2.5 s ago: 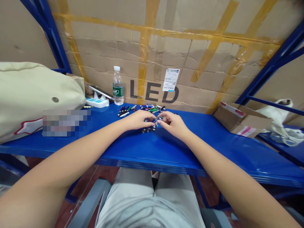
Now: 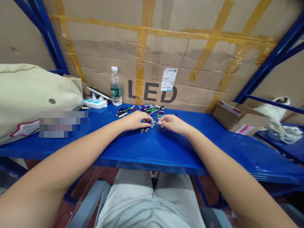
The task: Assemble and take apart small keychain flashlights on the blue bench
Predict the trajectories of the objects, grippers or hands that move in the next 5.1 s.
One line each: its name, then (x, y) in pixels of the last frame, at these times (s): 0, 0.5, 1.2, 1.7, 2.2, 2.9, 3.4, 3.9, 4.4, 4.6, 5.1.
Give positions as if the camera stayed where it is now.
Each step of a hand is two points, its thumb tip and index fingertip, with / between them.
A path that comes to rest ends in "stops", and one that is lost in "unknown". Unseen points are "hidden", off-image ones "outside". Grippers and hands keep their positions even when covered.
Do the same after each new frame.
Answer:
left hand: (150, 125)/(153, 123) (150, 126)/(155, 123) (150, 126)/(153, 123) (150, 126)/(153, 123) (150, 127)/(153, 124) (151, 127)/(157, 119) (149, 123)/(154, 116) (148, 123)/(154, 116) (151, 126)/(154, 124) stops
right hand: (158, 123)/(159, 125) (157, 120)/(158, 119) (161, 128)/(161, 127) (161, 132)/(160, 129) (163, 129)/(163, 130) (155, 124)/(156, 119) (153, 128)/(151, 127) (155, 127)/(154, 126) (159, 125)/(156, 122) (158, 124)/(156, 120) (158, 125)/(154, 120)

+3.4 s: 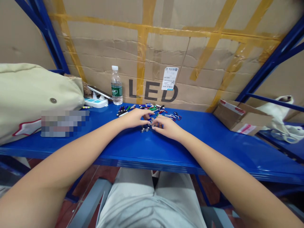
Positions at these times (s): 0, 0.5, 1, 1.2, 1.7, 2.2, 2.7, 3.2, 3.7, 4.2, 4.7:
blue keychain flashlight: (150, 120) (149, 120) (153, 123) (153, 123) (153, 122) (154, 122) (153, 122) (157, 118) (155, 119) (156, 119) (153, 114)
left hand: (149, 122)/(155, 115) (149, 122)/(154, 116) (152, 125)/(155, 123) (153, 125)/(155, 124) (153, 125)/(155, 125) (153, 125)/(156, 125) (153, 125)/(155, 124) (156, 120)/(158, 119) (154, 121)/(156, 120) (155, 121)/(157, 119) (153, 116)/(155, 113)
right hand: (154, 127)/(152, 126) (156, 126)/(155, 125) (160, 124)/(156, 122) (159, 123)/(157, 119) (159, 124)/(154, 119) (160, 124)/(152, 116) (158, 123)/(151, 118) (159, 117)/(157, 113) (160, 120)/(159, 121) (158, 118)/(160, 126) (174, 113)/(174, 115)

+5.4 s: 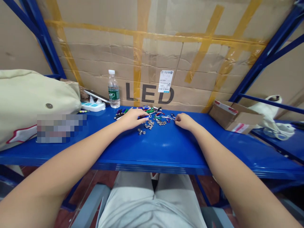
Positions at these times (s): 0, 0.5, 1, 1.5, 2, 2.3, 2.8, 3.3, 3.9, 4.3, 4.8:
blue keychain flashlight: (148, 117) (148, 118) (148, 118) (155, 119) (154, 119) (154, 120) (154, 122) (154, 121) (154, 125) (152, 124) (151, 126)
flashlight end cap with keychain clip: (175, 118) (175, 117) (174, 112) (158, 120) (158, 120) (157, 121) (158, 122) (158, 121) (157, 124) hidden hidden
left hand: (148, 119)/(150, 116) (149, 120)/(150, 118) (149, 120)/(151, 117) (154, 123)/(156, 121) (153, 122)/(157, 119) (153, 122)/(156, 119) (153, 125)/(157, 122) (152, 124)/(156, 121) (154, 128)/(156, 126) (152, 126)/(154, 124) (152, 127)/(153, 124)
right hand: (176, 122)/(175, 122) (178, 118)/(175, 117) (174, 115)/(173, 112) (158, 121)/(160, 117) (157, 121)/(162, 128) (157, 119)/(161, 126) (156, 122)/(161, 128) (156, 121)/(161, 126) (159, 126)/(157, 126) (156, 131)/(154, 130) (161, 135)/(160, 135)

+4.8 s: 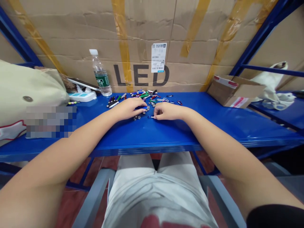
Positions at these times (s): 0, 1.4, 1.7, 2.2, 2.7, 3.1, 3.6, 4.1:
left hand: (145, 110)/(147, 108) (147, 110)/(149, 107) (152, 111)/(150, 106) (150, 110)/(150, 109) (147, 107)/(149, 107) (147, 107)/(150, 107) (148, 108)/(150, 98) (149, 108)/(152, 100)
right hand: (156, 118)/(156, 118) (158, 111)/(154, 106) (155, 101)/(153, 101) (153, 105)/(151, 102) (152, 104)/(152, 107) (151, 107)/(163, 118) (152, 104)/(156, 108) (150, 105)/(154, 109)

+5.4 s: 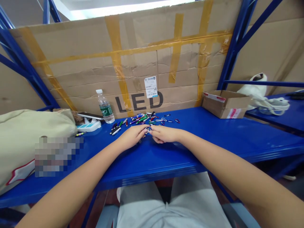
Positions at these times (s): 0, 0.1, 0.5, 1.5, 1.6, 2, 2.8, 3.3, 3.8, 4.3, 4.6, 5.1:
blue keychain flashlight: (147, 129) (147, 129) (131, 133) hidden hidden hidden hidden hidden hidden hidden hidden hidden
silver keychain flashlight: (116, 131) (116, 131) (118, 131) (121, 130) (123, 124) (135, 129) (139, 133) (139, 133) (142, 133) (141, 133) (140, 128) (135, 130)
left hand: (147, 130)/(151, 127) (147, 130)/(151, 128) (133, 133)/(129, 137) (119, 132)/(118, 133) (124, 128)/(123, 128) (137, 133)/(135, 132) (139, 135)/(140, 134) (139, 136)/(140, 135) (142, 137)/(142, 136) (141, 134)/(141, 134) (140, 130)/(142, 128) (131, 127)/(135, 128)
right hand: (148, 132)/(157, 140) (148, 131)/(155, 139) (156, 135)/(161, 138) (157, 134)/(158, 134) (157, 132)/(157, 131) (150, 135)/(145, 133) (154, 133)/(152, 130) (157, 134)/(153, 134) (146, 132)/(144, 129) (147, 133)/(145, 133) (148, 129)/(144, 125) (150, 133)/(149, 132)

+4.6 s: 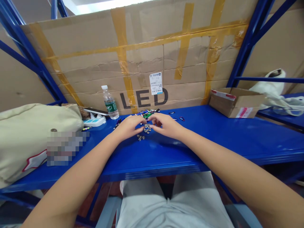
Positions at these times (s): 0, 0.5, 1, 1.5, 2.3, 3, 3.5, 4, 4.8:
left hand: (144, 127)/(146, 124) (135, 123)/(138, 124) (138, 124)/(140, 123) (140, 126)/(142, 125) (140, 128)/(143, 127) (145, 128)/(147, 126) (145, 126)/(147, 124) (144, 124)/(147, 122) (142, 127)/(144, 126)
right hand: (152, 126)/(148, 122) (154, 129)/(153, 129) (149, 135)/(146, 133) (148, 136)/(146, 136) (151, 137)/(149, 135) (150, 123)/(149, 122) (149, 124)/(147, 122) (150, 126)/(148, 124) (150, 133)/(149, 132)

